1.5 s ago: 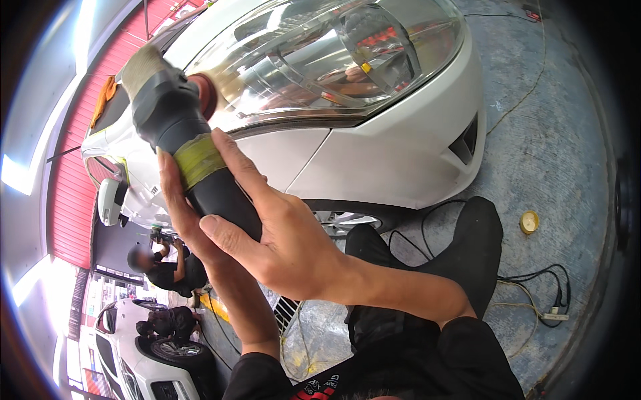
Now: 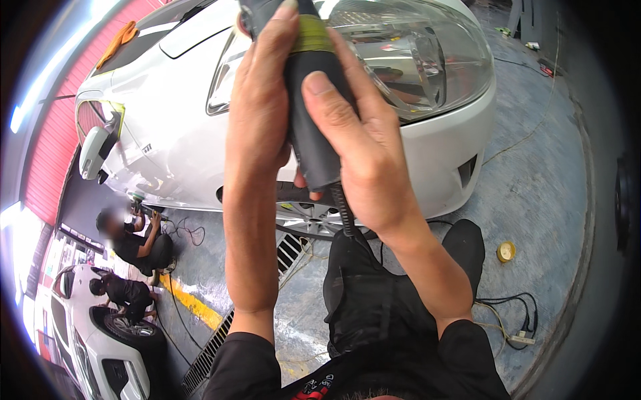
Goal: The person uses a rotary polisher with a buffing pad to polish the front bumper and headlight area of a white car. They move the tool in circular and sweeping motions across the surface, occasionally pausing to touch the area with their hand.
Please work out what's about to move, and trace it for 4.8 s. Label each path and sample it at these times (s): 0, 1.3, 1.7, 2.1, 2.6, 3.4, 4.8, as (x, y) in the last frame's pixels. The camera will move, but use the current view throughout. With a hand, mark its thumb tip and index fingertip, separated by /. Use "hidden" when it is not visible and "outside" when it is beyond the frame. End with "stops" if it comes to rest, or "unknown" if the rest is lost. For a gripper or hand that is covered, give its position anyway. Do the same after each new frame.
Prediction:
black rotary polisher with yellow-green tape and red buffing pad: (301, 25) (327, 84) (219, 131) (283, 98) (241, 116) (382, 118) (271, 163)
left hand: (276, 19)/(307, 16) (323, 88)/(332, 80) (200, 155)/(221, 122) (248, 101)/(284, 84) (210, 131)/(237, 105) (394, 134)/(389, 102) (271, 184)/(262, 136)
right hand: (317, 73)/(317, 34) (343, 178)/(359, 107) (236, 198)/(253, 129) (293, 177)/(315, 100) (249, 194)/(273, 120) (374, 209)/(392, 144) (238, 243)/(281, 155)

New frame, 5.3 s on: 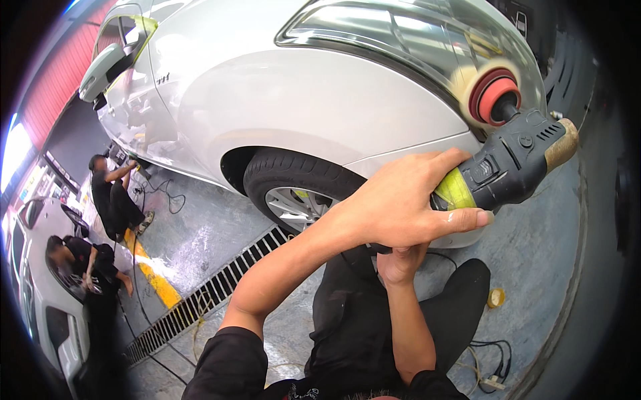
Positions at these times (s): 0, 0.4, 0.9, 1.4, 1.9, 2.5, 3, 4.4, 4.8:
black rotary polisher with yellow-green tape and red buffing pad: (481, 178) (391, 110) (396, 77) (431, 65) (215, 195) (214, 299) (229, 307) (244, 307) (252, 308)
left hand: (478, 225)/(460, 164) (401, 143)/(390, 108) (422, 83)/(412, 79) (380, 36)/(432, 70) (212, 212)/(266, 178) (171, 293)/(213, 249) (193, 311)/(227, 272) (214, 309)/(247, 280) (223, 309)/(257, 281)
right hand: (393, 246)/(409, 193) (329, 218)/(374, 145) (367, 196)/(410, 112) (391, 159)/(417, 99) (253, 341)/(266, 206) (480, 293)/(495, 289) (480, 299)/(493, 295) (348, 28)/(354, 2) outside

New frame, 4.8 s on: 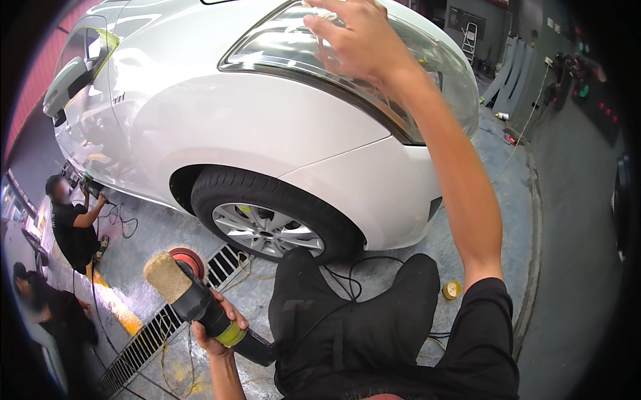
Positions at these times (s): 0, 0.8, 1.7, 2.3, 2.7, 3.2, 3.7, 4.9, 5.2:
black rotary polisher with yellow-green tape and red buffing pad: (216, 321) (222, 323) (233, 318) (222, 316) (218, 309) (246, 310) (288, 288) (320, 254) (421, 199)
left hand: (191, 324)/(217, 295) (197, 323)/(227, 297) (207, 321)/(239, 294) (197, 323)/(226, 291) (186, 316)/(221, 284) (217, 318)/(248, 284) (251, 305)/(304, 282) (322, 257)/(345, 216) (402, 193)/(410, 180)
right hand: (313, 24)/(311, 7) (320, 83)/(309, 53) (383, 87)/(372, 62) (474, 243)/(478, 234) (446, 301)/(453, 291) (453, 293)/(458, 291) (430, 253)/(395, 224) (320, 308)/(328, 255) (368, 260)/(374, 220)

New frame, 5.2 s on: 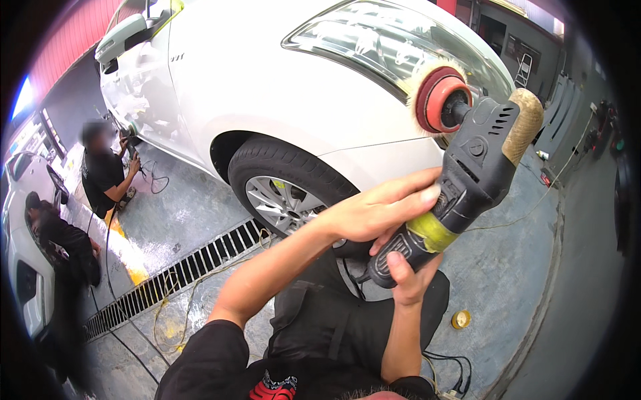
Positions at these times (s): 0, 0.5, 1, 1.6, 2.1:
black rotary polisher with yellow-green tape and red buffing pad: (453, 205) (452, 159) (377, 121) (423, 148) (290, 80)
left hand: (435, 191)/(445, 184) (472, 185)/(464, 143) (396, 119)/(388, 113) (450, 157)/(429, 140) (288, 54)/(315, 67)
right hand: (386, 256)/(401, 217) (406, 218)/(426, 182) (368, 175)/(363, 138) (414, 203)/(380, 170) (292, 116)/(290, 105)

